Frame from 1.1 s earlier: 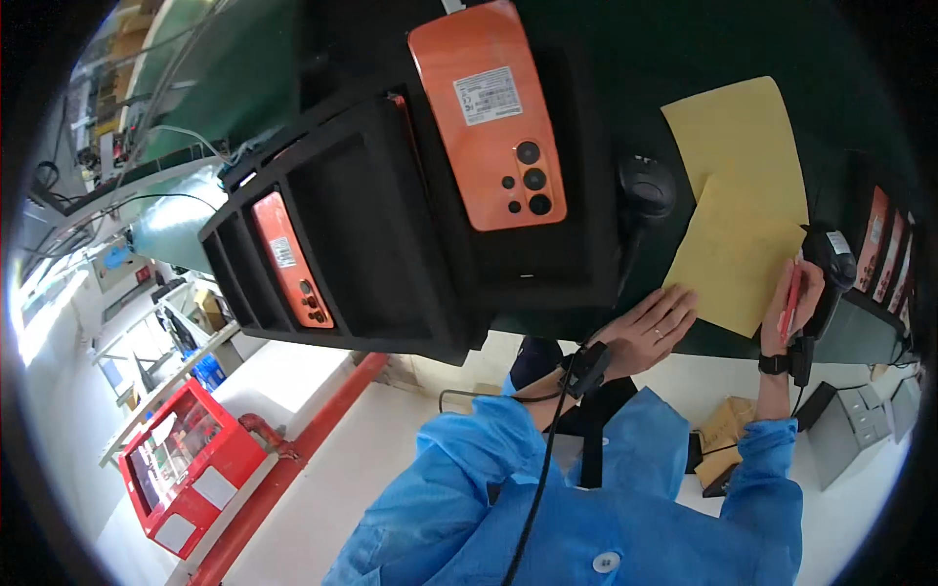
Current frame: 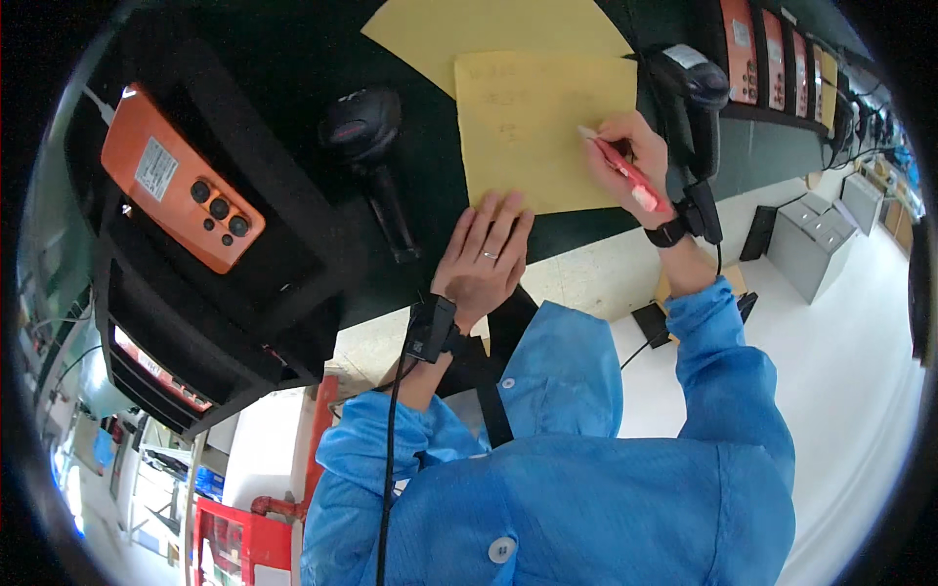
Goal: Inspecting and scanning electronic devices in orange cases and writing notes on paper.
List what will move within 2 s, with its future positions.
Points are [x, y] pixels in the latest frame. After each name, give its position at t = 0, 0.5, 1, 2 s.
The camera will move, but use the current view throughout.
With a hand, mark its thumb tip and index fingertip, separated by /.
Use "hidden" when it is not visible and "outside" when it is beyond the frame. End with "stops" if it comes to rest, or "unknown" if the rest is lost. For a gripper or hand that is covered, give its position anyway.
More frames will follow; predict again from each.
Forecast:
red pen: [624, 168] [607, 179] [613, 183] [711, 169]
left hand: [518, 250]/[527, 215] [512, 249]/[522, 213] [512, 248]/[521, 213] [479, 372]/[468, 342]
right hand: [588, 143]/[607, 138] [569, 154]/[589, 149] [575, 154]/[596, 150] [693, 168]/[682, 131]

